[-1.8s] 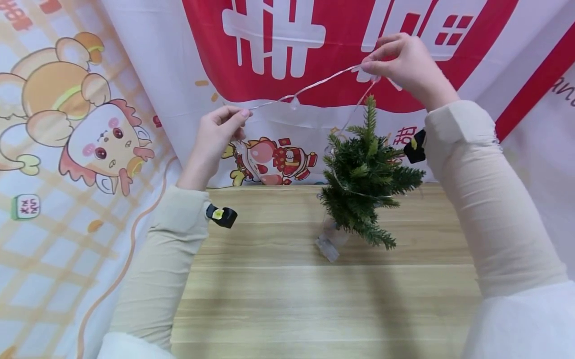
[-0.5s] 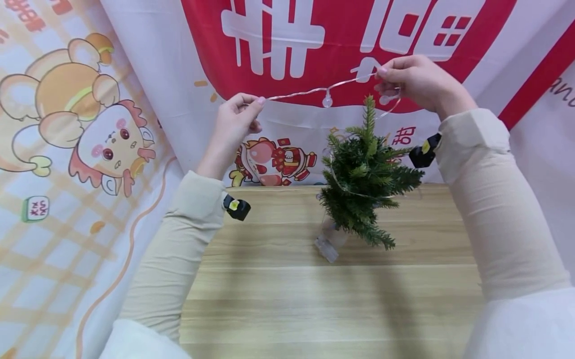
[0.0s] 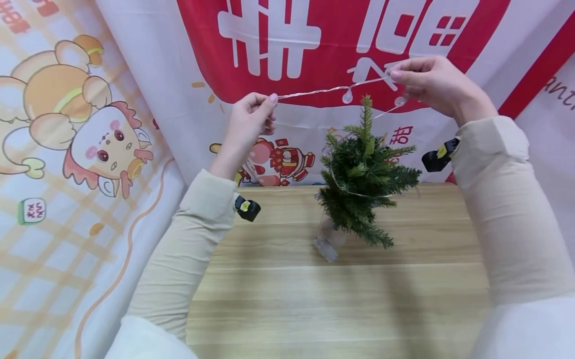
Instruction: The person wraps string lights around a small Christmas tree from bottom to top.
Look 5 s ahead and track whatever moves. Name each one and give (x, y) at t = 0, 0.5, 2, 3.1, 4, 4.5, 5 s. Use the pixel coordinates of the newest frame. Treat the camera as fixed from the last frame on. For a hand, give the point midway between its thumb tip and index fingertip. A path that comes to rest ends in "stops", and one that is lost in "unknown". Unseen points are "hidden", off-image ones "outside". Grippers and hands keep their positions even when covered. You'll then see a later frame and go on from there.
clear string lights with small bulbs: (349, 90) (365, 83) (366, 112) (335, 165) (331, 162) stops
left hand: (272, 103) (283, 101) (270, 108) (231, 119) (221, 106) (225, 102) (230, 98)
right hand: (386, 76) (412, 71) (418, 115) (385, 143) (306, 118) (272, 128) (267, 130)

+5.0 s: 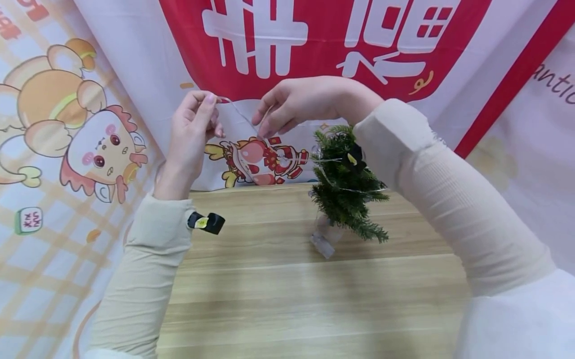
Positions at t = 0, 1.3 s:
clear string lights with small bulbs: (319, 160) (334, 124)
left hand: (215, 99) (241, 106)
right hand: (254, 129) (287, 70)

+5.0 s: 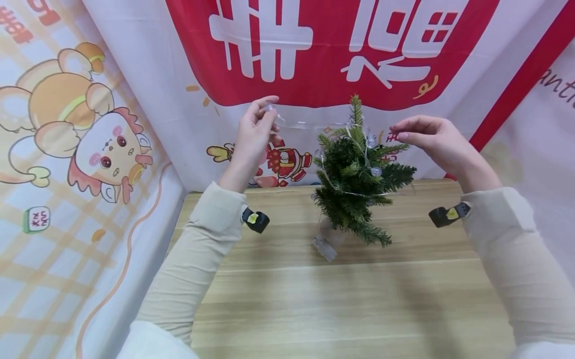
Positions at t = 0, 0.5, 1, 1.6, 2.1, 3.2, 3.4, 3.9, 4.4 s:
clear string lights with small bulbs: (354, 140) (353, 140) (352, 140) (354, 142) (355, 143) (356, 147) (357, 148) (357, 151) (357, 153)
left hand: (274, 103) (280, 97) (292, 89) (314, 85) (342, 88) (343, 116) (340, 123) (336, 140) (339, 145)
right hand: (388, 133) (385, 145) stops

